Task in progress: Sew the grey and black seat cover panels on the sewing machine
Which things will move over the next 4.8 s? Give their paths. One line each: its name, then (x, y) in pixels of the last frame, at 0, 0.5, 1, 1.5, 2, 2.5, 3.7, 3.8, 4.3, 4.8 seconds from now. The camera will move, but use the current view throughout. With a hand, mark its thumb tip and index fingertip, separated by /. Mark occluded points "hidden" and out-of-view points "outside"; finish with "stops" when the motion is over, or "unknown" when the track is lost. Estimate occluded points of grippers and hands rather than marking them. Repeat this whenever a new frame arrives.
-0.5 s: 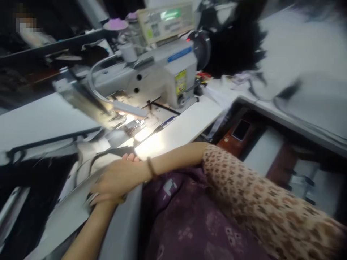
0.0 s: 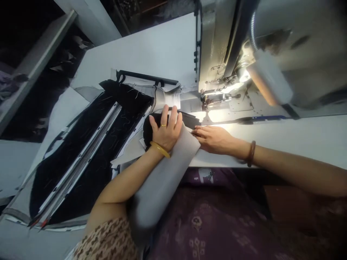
grey and black seat cover: (111, 152) (95, 146) (108, 145) (110, 149) (114, 149) (118, 145) (120, 141) (120, 142) (122, 139) (125, 138)
curved grey and black fabric panel: (153, 134) (145, 119) (173, 116) (168, 123) (177, 115) (178, 111) (177, 108) (178, 109) (180, 111) (181, 112)
left hand: (178, 124)/(183, 113) (148, 108)/(140, 104) (174, 127)/(173, 129) (168, 139)/(171, 136) (176, 127)/(178, 128) (179, 122)/(176, 127) (176, 119)/(179, 113) (175, 119)/(182, 114) (175, 121)/(186, 117) (176, 123)/(186, 118)
right hand: (196, 143)/(191, 137) (194, 128)/(184, 126) (192, 129)/(183, 126) (193, 130)/(183, 126) (192, 129)/(188, 128) (196, 130)/(183, 125) (196, 127)/(182, 122) (196, 127)/(182, 122) (194, 127)/(186, 125) (194, 127)/(188, 127)

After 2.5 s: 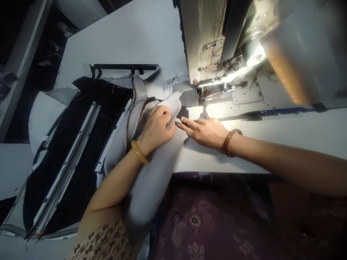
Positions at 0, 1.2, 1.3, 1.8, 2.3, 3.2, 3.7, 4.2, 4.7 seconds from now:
grey and black seat cover: (98, 155) (100, 150) (100, 150) (102, 147) (105, 146) (102, 145) (115, 131) (117, 126) (115, 128)
curved grey and black fabric panel: (169, 108) (169, 104) (170, 104) (172, 107) (173, 108) (173, 107) (183, 97) stops
left hand: (171, 120)/(168, 127) (168, 117)/(172, 109) (167, 117)/(175, 110) (168, 120)/(180, 114) (169, 122)/(180, 115) (173, 119)/(184, 116) (195, 108)/(201, 106) stops
right hand: (192, 130)/(178, 123) (192, 125)/(176, 120) (192, 125)/(176, 120) (190, 126)/(181, 123) (190, 125)/(183, 125) (192, 122)/(185, 121) (209, 111)/(208, 112) (210, 114)/(202, 112) (210, 116)/(203, 113)

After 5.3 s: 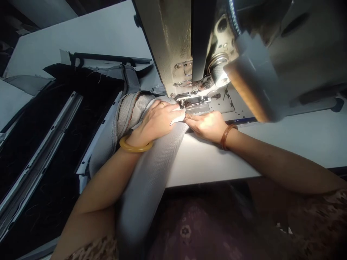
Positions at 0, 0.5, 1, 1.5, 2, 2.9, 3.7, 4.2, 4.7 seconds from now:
grey and black seat cover: (84, 144) (87, 143) (85, 144) (82, 145) (83, 141) (83, 148) (84, 137) (85, 129) (81, 136)
curved grey and black fabric panel: (165, 107) (165, 108) (159, 110) (157, 109) (157, 107) (158, 103) (159, 105) (160, 105) (156, 108)
left hand: (176, 117)/(184, 113) (179, 115)/(180, 117) (177, 119)/(179, 121) (175, 119)/(178, 120) (177, 116)/(179, 117) (173, 110)/(180, 110) (176, 113)/(179, 117) stops
right hand: (191, 122)/(185, 121) (192, 123)/(186, 119) (187, 123)/(185, 116) (186, 122)/(186, 115) (186, 121)/(186, 112) (192, 122)/(188, 121) (190, 116)/(189, 119) (191, 115)/(188, 118) (188, 120)/(186, 117)

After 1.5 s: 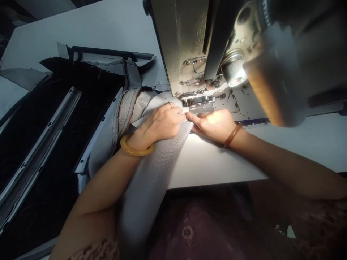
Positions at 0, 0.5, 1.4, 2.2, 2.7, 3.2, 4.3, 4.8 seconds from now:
grey and black seat cover: (81, 144) (82, 140) (82, 147) (84, 136) (85, 128) (80, 135) (37, 162) (13, 176)
curved grey and black fabric panel: (160, 108) (160, 106) (161, 101) (162, 104) (163, 104) (159, 107) (134, 96) hidden
left hand: (178, 119)/(181, 120) (180, 116)/(182, 116) (177, 110)/(183, 109) (180, 112)/(182, 116) (180, 114)/(180, 116) (181, 114)/(182, 114) (137, 115)/(141, 115) (143, 153)/(151, 146)
right hand: (189, 122)/(189, 115) (189, 121)/(190, 112) (196, 122)/(191, 121) (194, 116)/(192, 119) (195, 115)/(191, 118) (192, 120)/(189, 117) (171, 129)/(163, 123) unknown

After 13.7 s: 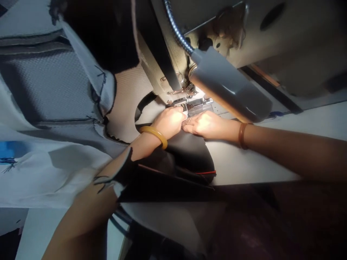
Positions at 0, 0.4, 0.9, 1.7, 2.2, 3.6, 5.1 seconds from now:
grey and black seat cover: (95, 134) (95, 133) (94, 132) (93, 140) (91, 141) (98, 147) (106, 177)
curved grey and black fabric panel: (126, 101) (127, 101) (127, 100) (126, 98) (121, 98) (130, 103) (155, 101)
left hand: (183, 118)/(183, 124) (183, 116)/(183, 121) (184, 115)/(185, 120) (182, 119)/(184, 121) (185, 125)/(187, 130) (184, 124)/(185, 129) (164, 140)/(158, 131)
right hand: (192, 127)/(189, 132) (192, 129)/(184, 129) (191, 124)/(187, 127) (191, 126)/(187, 125) (193, 136)/(186, 134) (191, 140)/(186, 139) (185, 132)/(177, 128)

